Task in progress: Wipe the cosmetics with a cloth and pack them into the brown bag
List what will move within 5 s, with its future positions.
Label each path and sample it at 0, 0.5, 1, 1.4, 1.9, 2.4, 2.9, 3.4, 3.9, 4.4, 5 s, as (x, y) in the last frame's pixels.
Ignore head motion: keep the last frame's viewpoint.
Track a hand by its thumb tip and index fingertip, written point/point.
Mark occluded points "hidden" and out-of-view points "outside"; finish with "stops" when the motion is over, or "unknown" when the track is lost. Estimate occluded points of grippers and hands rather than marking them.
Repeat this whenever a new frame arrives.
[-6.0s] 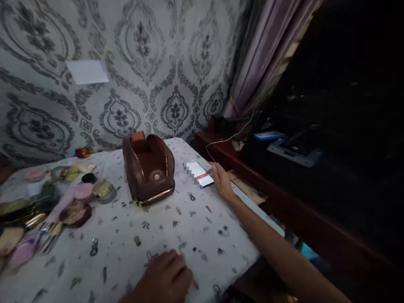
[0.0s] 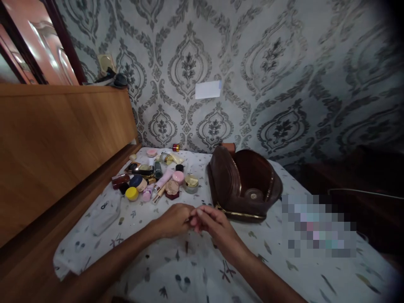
red cosmetic jar with rose-gold lid: (172, 189) (172, 189) (172, 189) (172, 189) (172, 189) (174, 191) (175, 191) (175, 191) (175, 191) (186, 207) (193, 201)
white wiping cloth: (106, 214) (106, 214) (106, 214) (106, 214) (106, 214) (106, 214) (106, 214) (106, 214) (113, 192) (182, 188) (187, 189)
right hand: (196, 208)/(190, 215) (189, 202)/(186, 208) (189, 201)/(186, 207) (186, 204)/(183, 210) (174, 194)/(176, 183) (170, 194)/(175, 183) (169, 196)/(174, 185) (169, 196)/(175, 185) (168, 196)/(175, 186) (178, 213)/(183, 201) (197, 197)/(192, 197)

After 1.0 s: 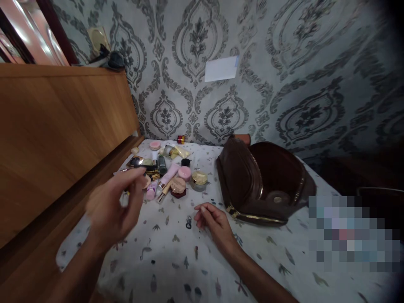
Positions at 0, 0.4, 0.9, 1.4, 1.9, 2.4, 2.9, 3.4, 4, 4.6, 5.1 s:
red cosmetic jar with rose-gold lid: (178, 187) (178, 187) (178, 187) (180, 190) (181, 190) (181, 190) (181, 191) (195, 211) (203, 204) (208, 205) (200, 208)
white wiping cloth: (105, 219) (105, 219) (105, 219) (105, 219) (105, 219) (105, 219) (110, 196) (191, 190) (197, 191) (200, 194) (192, 195)
left hand: (139, 181)/(144, 169) (165, 192)/(167, 183) (165, 197)/(170, 187) (165, 196)/(169, 193) (142, 186)/(148, 183) (117, 187)/(117, 186) (112, 207)/(110, 208) (192, 194)/(193, 187) (198, 210)/(195, 191) (198, 209)/(200, 191) (192, 200)/(198, 192)
right hand: (200, 206)/(194, 211) (196, 209)/(191, 214) (181, 195)/(183, 182) (176, 194)/(181, 182) (175, 196)/(181, 184) (175, 196)/(181, 184) (174, 197)/(181, 185) (186, 219)/(192, 205) (209, 201)/(201, 199) (217, 200)/(200, 197) (193, 214)/(201, 198)

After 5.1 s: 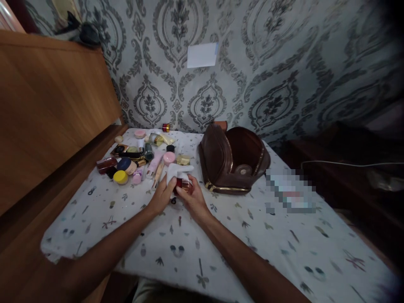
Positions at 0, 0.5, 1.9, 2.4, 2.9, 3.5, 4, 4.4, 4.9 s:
red cosmetic jar with rose-gold lid: (184, 183) (176, 188) (181, 185) (181, 187) (184, 187) (187, 185) (182, 184) (178, 186) (185, 181)
white wiping cloth: (176, 173) (152, 174) (166, 179) (169, 183) (172, 182) (172, 181) (169, 180) (166, 179) (173, 183)
left hand: (176, 176)/(181, 170) (156, 168)/(155, 170) (172, 172)/(170, 173) (175, 176)/(173, 179) (176, 176)/(174, 180) (176, 177)/(176, 179) (174, 176)/(172, 177) (171, 174)/(170, 175) (179, 180)/(177, 179)
right hand: (177, 188)/(184, 176) (172, 193)/(174, 180) (176, 190)/(183, 176) (188, 181)/(184, 174) (189, 180)/(187, 179) (198, 174)/(184, 176) (191, 176)/(181, 182) (181, 183)/(180, 178) (189, 177)/(186, 176)

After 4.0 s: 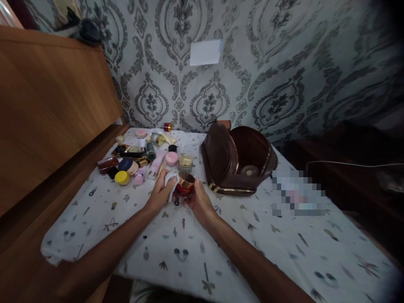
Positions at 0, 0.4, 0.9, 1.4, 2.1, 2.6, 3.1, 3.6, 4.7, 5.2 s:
red cosmetic jar with rose-gold lid: (185, 185) (181, 187) (189, 182) (190, 185) (189, 184) (189, 184) (189, 184) (190, 181) (191, 190) (187, 186)
right hand: (195, 177)/(184, 183) (185, 184)/(183, 179) (192, 178)/(189, 177) (197, 175)/(189, 177) (194, 177)/(190, 179) (192, 178)/(190, 179) (191, 178)/(191, 178) (196, 175)/(191, 176) (195, 179)/(187, 176) (184, 189)/(185, 175)

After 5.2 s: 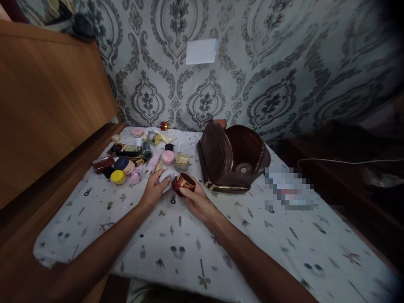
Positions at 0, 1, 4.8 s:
red cosmetic jar with rose-gold lid: (184, 183) (188, 180) (228, 147)
white wiping cloth: (167, 178) (173, 179) (231, 183)
left hand: (174, 177)/(173, 174) (176, 182)/(180, 175) (223, 179)/(230, 173)
right hand: (181, 187)/(182, 173) (194, 173)/(186, 175) (229, 127)/(231, 127)

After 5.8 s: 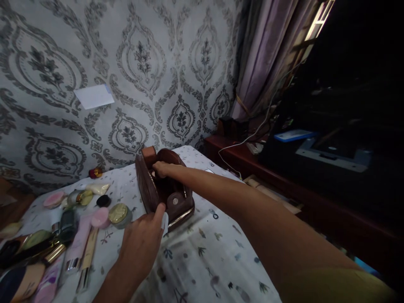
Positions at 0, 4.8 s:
white wiping cloth: (165, 222) (124, 235)
left hand: (155, 223)/(162, 207) (131, 228)/(128, 233)
right hand: (153, 177)/(154, 173) (149, 147)/(148, 146)

